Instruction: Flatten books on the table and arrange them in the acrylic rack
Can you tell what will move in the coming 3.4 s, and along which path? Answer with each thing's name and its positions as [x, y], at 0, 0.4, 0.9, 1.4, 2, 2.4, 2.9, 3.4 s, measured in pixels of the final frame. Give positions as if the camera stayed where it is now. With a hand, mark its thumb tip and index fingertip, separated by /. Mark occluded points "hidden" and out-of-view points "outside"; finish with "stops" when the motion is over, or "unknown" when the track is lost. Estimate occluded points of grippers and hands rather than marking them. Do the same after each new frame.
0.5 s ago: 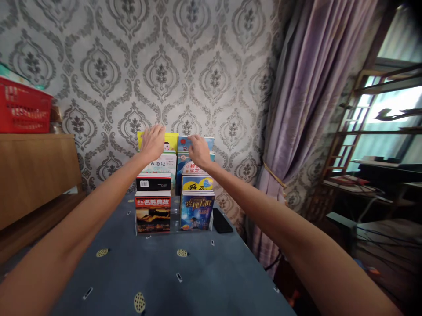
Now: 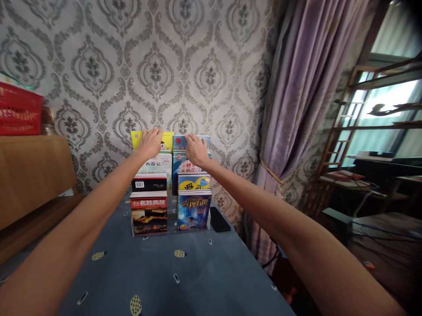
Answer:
yellow picture book: [157, 143] [156, 143] [156, 143] [156, 143] [149, 142] stops
left hand: [158, 141]/[164, 132] [155, 142]/[164, 132] [156, 142]/[164, 130] [159, 141]/[166, 129] [166, 141]/[176, 133] [167, 141]/[176, 136] stops
right hand: [189, 146]/[184, 137] [188, 145]/[183, 140] [188, 146]/[183, 140] [200, 151]/[195, 142] [208, 157]/[206, 145] [197, 146]/[190, 133] [193, 145]/[186, 138] [197, 144]/[189, 136]

